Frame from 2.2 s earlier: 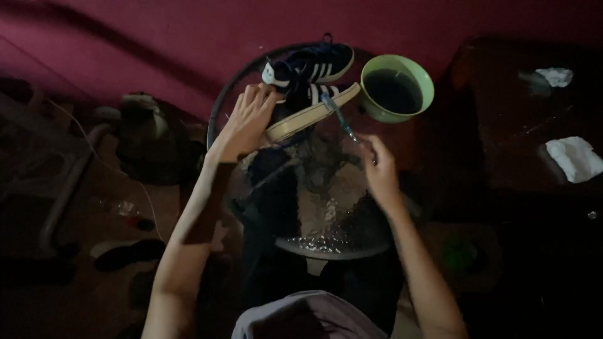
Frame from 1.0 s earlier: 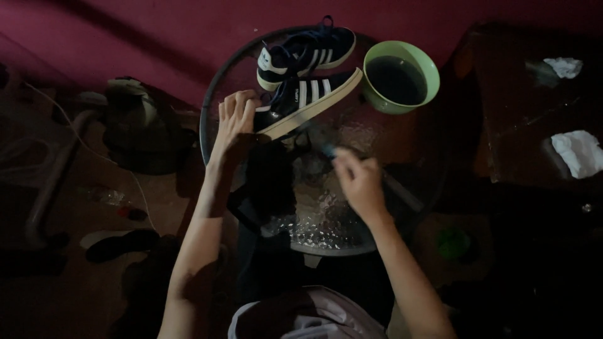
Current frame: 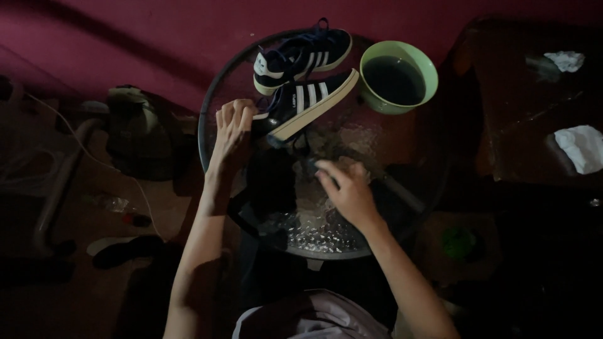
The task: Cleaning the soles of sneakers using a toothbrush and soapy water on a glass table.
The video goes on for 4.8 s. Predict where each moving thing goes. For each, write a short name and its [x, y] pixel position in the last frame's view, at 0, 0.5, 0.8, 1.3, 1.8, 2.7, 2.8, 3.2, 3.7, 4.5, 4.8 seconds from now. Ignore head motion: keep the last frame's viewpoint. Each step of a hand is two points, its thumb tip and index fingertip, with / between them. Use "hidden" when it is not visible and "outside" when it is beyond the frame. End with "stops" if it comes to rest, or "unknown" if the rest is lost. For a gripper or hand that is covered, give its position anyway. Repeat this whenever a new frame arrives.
navy sneaker with white stripes: [304, 105] [306, 106] [308, 107] [307, 109] [306, 115] [300, 113] [302, 111] [296, 106] [303, 131] [300, 125] [296, 125]
blue toothbrush: [299, 156] [302, 165] [327, 140] [320, 135] [316, 125] [348, 127] [344, 128] [320, 152] [330, 144] [305, 162] [295, 174]
left hand: [238, 127]/[254, 121] [245, 132]/[259, 119] [246, 135]/[263, 111] [247, 143]/[256, 111] [254, 136]/[266, 122] [248, 136]/[258, 119] [250, 136]/[260, 119] [252, 142]/[263, 118] [273, 172]/[265, 148] [285, 163]/[264, 123] [285, 165]/[260, 120]
right hand: [317, 176]/[317, 165] [319, 182]/[319, 168] [335, 164]/[340, 156] [332, 161]/[331, 145] [327, 144]/[322, 135] [357, 156]/[356, 141] [353, 157]/[352, 144] [331, 168]/[327, 158] [343, 163]/[339, 154] [318, 186]/[312, 172] [312, 195]/[303, 177]

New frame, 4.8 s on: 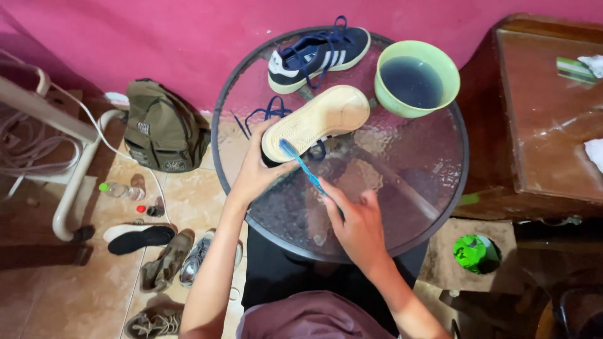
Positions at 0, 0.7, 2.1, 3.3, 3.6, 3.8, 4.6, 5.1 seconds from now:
blue toothbrush: [311, 175] [321, 175] [308, 182] [321, 184] [323, 182] [322, 175] [329, 170] [329, 180]
right hand: [328, 197]/[319, 179] [340, 199]/[332, 184] [324, 205]/[316, 187] [342, 207]/[335, 195] [342, 203]/[335, 192] [341, 195]/[332, 183] [345, 192]/[337, 179] [348, 203]/[339, 190]

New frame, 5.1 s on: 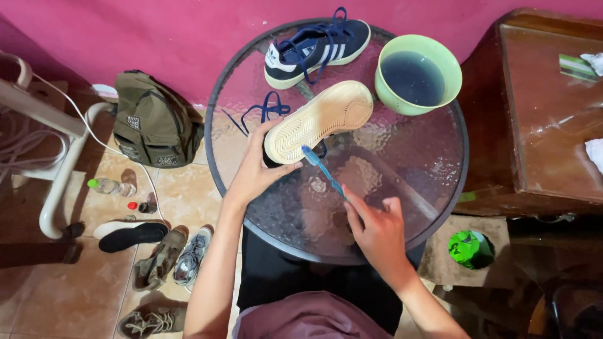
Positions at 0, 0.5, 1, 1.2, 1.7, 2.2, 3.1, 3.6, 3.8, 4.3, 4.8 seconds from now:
blue toothbrush: [330, 178] [325, 176] [328, 175] [336, 170] [324, 169] [334, 153] [313, 172] [357, 145] [360, 149] [370, 146] [369, 137]
right hand: [348, 201]/[340, 189] [343, 197]/[335, 184] [344, 200]/[337, 185] [352, 192]/[346, 177] [335, 193]/[329, 177] [347, 175]/[341, 157] [329, 198]/[322, 184] [367, 170]/[365, 156] [369, 177]/[364, 160] [379, 168]/[376, 156] [374, 155]/[373, 146]

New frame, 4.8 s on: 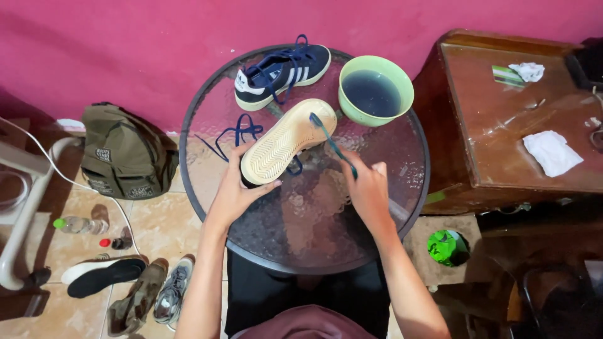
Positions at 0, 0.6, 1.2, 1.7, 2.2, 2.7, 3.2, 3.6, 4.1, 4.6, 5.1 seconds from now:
navy sneaker with white stripes: [287, 141] [285, 139] [290, 135] [289, 137] [272, 135] [268, 136] [266, 137] [274, 141] [274, 138] [278, 130] [276, 142]
blue toothbrush: [334, 147] [338, 151] [401, 101] [411, 103] [408, 117] [378, 133] [316, 142] [355, 141] [374, 147] [376, 148] [394, 137]
left hand: [280, 185]/[255, 142] [283, 179]/[251, 138] [283, 179]/[255, 138] [284, 176]/[253, 135] [268, 154]/[231, 138] [256, 148]/[231, 147] [247, 150]/[226, 145] [264, 173]/[230, 149] [321, 109]/[310, 95] [324, 98]/[322, 52] [238, 144]/[206, 143]
right hand: [341, 163]/[339, 155] [348, 169]/[345, 161] [406, 114]/[411, 115] [418, 118]/[419, 120] [411, 136]/[413, 134] [383, 156]/[380, 151] [328, 168]/[322, 151] [368, 166]/[363, 149] [384, 172]/[381, 156] [380, 175]/[377, 162] [398, 163]/[397, 150]

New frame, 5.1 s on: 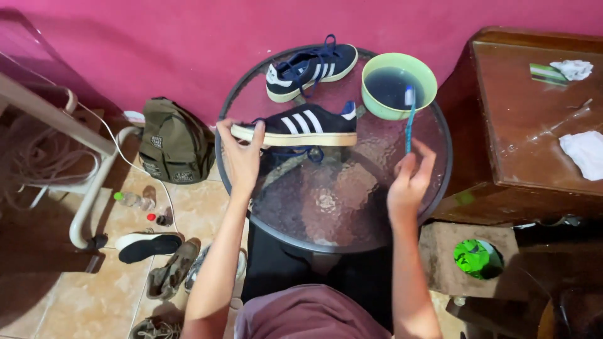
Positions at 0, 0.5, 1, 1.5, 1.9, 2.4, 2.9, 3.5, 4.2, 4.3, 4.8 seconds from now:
blue toothbrush: [409, 129] [368, 146] [319, 177] [332, 162] [327, 165] [350, 155] [352, 150] [320, 173] [310, 175] [285, 188] [299, 179]
left hand: [264, 125]/[238, 123] [259, 152]/[246, 140] [245, 156]/[247, 142] [242, 150]/[250, 143] [243, 151]/[249, 144] [248, 153]/[253, 145] [248, 152]/[254, 146] [246, 152]/[254, 147] [250, 154]/[255, 152] [250, 155]/[254, 154] [238, 156]/[254, 154]
right hand: [411, 154]/[412, 142] [374, 173]/[374, 158] [334, 206]/[331, 193] [339, 191]/[337, 179] [338, 190]/[334, 178] [359, 171]/[356, 160] [362, 165]/[360, 155] [333, 195]/[329, 182] [318, 205]/[317, 188] [295, 216]/[294, 199] [307, 208]/[306, 191]

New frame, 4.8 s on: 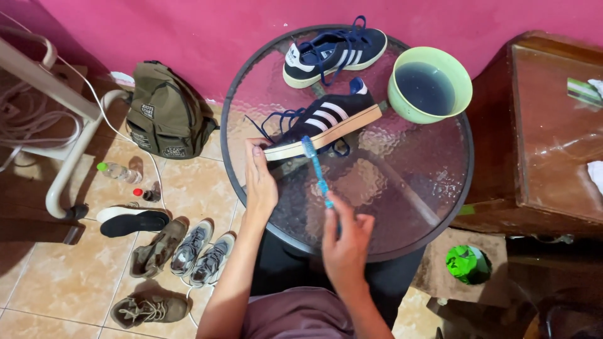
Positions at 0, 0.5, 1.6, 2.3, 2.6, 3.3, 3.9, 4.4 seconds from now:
blue toothbrush: [321, 182] [373, 153] [356, 159] [377, 153] [374, 150] [303, 177] [377, 146] [394, 138]
left hand: [254, 149]/[270, 147] [258, 147]/[271, 139] [277, 150]/[282, 133] [275, 149]/[280, 134] [275, 148]/[280, 133] [258, 154]/[272, 129] [276, 148]/[280, 137] [276, 150]/[282, 138]
right hand: [328, 214]/[328, 196] [380, 183]/[377, 169] [370, 181]/[365, 168] [386, 173]/[383, 164] [384, 175]/[379, 161] [316, 212]/[313, 193] [385, 167]/[383, 157] [399, 160]/[398, 148]

